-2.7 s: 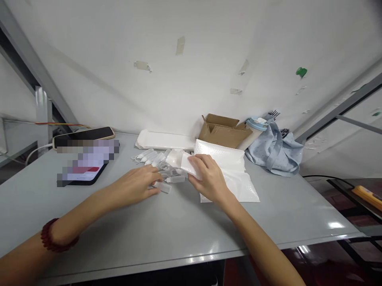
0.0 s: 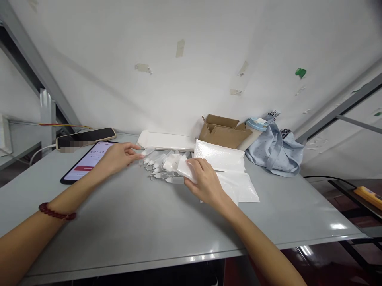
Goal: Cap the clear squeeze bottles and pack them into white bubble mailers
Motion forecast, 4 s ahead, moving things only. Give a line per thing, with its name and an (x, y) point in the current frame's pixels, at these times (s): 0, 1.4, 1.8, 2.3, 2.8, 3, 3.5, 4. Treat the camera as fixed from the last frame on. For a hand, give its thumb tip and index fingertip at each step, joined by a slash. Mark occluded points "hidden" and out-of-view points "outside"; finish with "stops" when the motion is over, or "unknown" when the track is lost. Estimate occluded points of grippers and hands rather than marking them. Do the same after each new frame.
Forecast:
white bubble mailer: (202, 175) (198, 177) (198, 176) (199, 176) (199, 183) (198, 183) (195, 189) (196, 198)
clear squeeze bottle: (146, 153) (149, 156) (149, 157) (149, 139) (165, 169) (165, 169) (165, 180) hidden
left hand: (146, 155)/(141, 152) (143, 154)/(142, 153) (139, 160)/(137, 164) (139, 143)/(137, 148) (162, 170)/(158, 175) (162, 167)/(158, 174) (163, 176)/(166, 181) (168, 193)/(163, 192)
right hand: (188, 177)/(184, 165) (185, 180)/(182, 166) (186, 179)/(183, 165) (187, 178)/(184, 164) (184, 187)/(178, 171) (184, 186)/(179, 171) (182, 192)/(177, 175) (177, 200)/(168, 185)

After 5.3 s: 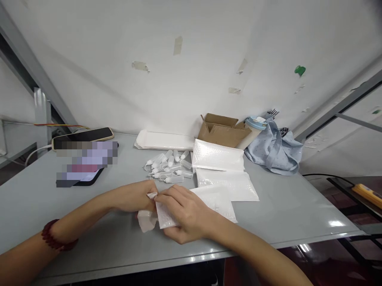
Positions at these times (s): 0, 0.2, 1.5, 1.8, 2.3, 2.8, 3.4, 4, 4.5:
white bubble mailer: (190, 207) (182, 198) (196, 195) (199, 194) (210, 195) (189, 169) (197, 164) (227, 178) (226, 179)
right hand: (163, 223)/(153, 199) (168, 204)/(161, 180) (167, 201)/(163, 194) (169, 199)/(166, 194) (178, 189)/(173, 186) (204, 168)/(195, 169) (199, 158)/(211, 147) (204, 165)/(206, 169) (205, 164)/(205, 170)

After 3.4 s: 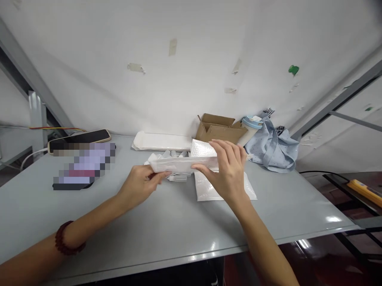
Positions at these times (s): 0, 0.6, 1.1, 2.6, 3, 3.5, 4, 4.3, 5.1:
white bubble mailer: (194, 164) (225, 178) (224, 178) (221, 178) stops
white bubble mailer: (163, 141) (163, 141) (167, 142) (164, 156) (173, 170) (176, 165) (187, 192) (190, 189) (194, 213)
left hand: (170, 172)/(159, 186) (209, 178)/(194, 189) (164, 147)/(162, 149) (149, 166)/(159, 169) (164, 201)/(173, 202) (150, 155)/(152, 146) (166, 184)/(164, 182) (161, 172)/(150, 181) (161, 165)/(155, 166)
right hand: (197, 158)/(208, 147) (202, 165)/(204, 169) (203, 164)/(203, 170) (186, 177)/(182, 160) (174, 203)/(177, 158) (182, 190)/(182, 154) (172, 206)/(165, 171) (183, 194)/(173, 177) (176, 205)/(171, 181)

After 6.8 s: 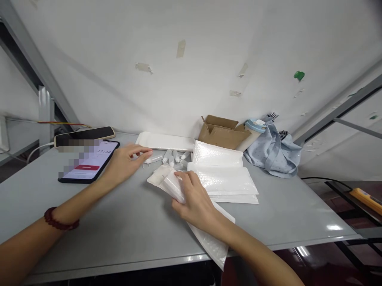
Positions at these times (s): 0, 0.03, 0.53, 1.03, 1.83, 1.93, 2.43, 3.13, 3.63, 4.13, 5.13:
white bubble mailer: (195, 211) (195, 210) (195, 211) (194, 213) (194, 212) (195, 212) (194, 213) (194, 210) (192, 214) (194, 206) (190, 219)
clear squeeze bottle: (154, 160) (154, 160) (154, 152) (161, 178) hidden hidden hidden hidden hidden hidden hidden
clear squeeze bottle: hidden hidden hidden hidden (164, 167) (164, 167) (161, 162) (151, 153) hidden hidden hidden
left hand: (153, 155)/(153, 157) (152, 156)/(151, 155) (144, 153)/(142, 157) (156, 175)/(156, 179) (167, 181)/(158, 193) (166, 182)/(161, 193) (152, 165)/(150, 168) (140, 155)/(138, 157) (163, 183)/(164, 192) (162, 168)/(164, 161) (164, 176)/(175, 165)
right hand: (176, 200)/(173, 175) (176, 200)/(173, 175) (177, 199)/(175, 174) (176, 204)/(170, 181) (174, 204)/(169, 181) (174, 204)/(169, 181) (173, 208)/(171, 181) (176, 202)/(173, 176) (172, 208)/(167, 182) (177, 195)/(176, 169) (178, 175)/(180, 162)

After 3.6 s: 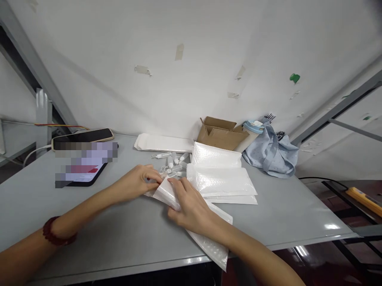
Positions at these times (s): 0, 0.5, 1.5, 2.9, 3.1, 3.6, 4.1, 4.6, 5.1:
white bubble mailer: (192, 214) (194, 207) (190, 219) (225, 163) stops
white bubble mailer: (165, 143) (165, 143) (165, 143) (165, 143) (167, 142) (166, 134) (172, 162) (162, 170) (182, 229)
left hand: (162, 184)/(163, 193) (161, 170)/(163, 162) (163, 178)/(174, 166) (169, 149)/(167, 146) (162, 147)/(163, 148) (153, 133)/(154, 136) (147, 175)/(157, 177) (132, 163)/(138, 162) (160, 203)/(162, 203)
right hand: (172, 209)/(166, 183) (176, 196)/(176, 170) (178, 176)/(180, 163) (165, 187)/(170, 186) (166, 186)/(171, 185) (178, 174)/(179, 174) (205, 154)/(196, 152) (191, 165)/(207, 143) (153, 235)/(156, 186)

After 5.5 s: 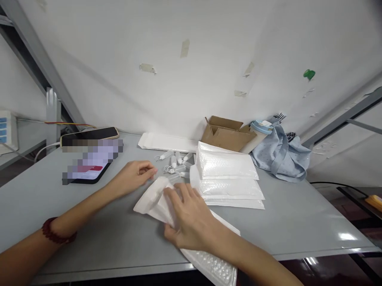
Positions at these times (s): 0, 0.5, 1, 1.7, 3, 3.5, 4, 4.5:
white bubble mailer: (188, 228) (186, 230) (191, 225) (188, 226) (196, 229) (194, 231) (191, 226) (191, 228)
clear squeeze bottle: (173, 178) (172, 179) (150, 194) hidden hidden hidden hidden hidden
clear squeeze bottle: (174, 161) (174, 161) (174, 161) (174, 161) (174, 161) (174, 161) (174, 161) (164, 161)
left hand: (160, 174)/(154, 180) (165, 179)/(162, 181) (145, 190)/(140, 195) (159, 163)/(158, 157) (159, 203)/(143, 210) (168, 174)/(173, 166) (165, 167)/(167, 169) (158, 167)/(158, 170)
right hand: (168, 225)/(163, 198) (162, 232)/(157, 203) (167, 219)/(163, 192) (160, 226)/(161, 194) (164, 220)/(163, 191) (171, 244)/(165, 198) (170, 225)/(162, 193) (169, 227)/(161, 196)

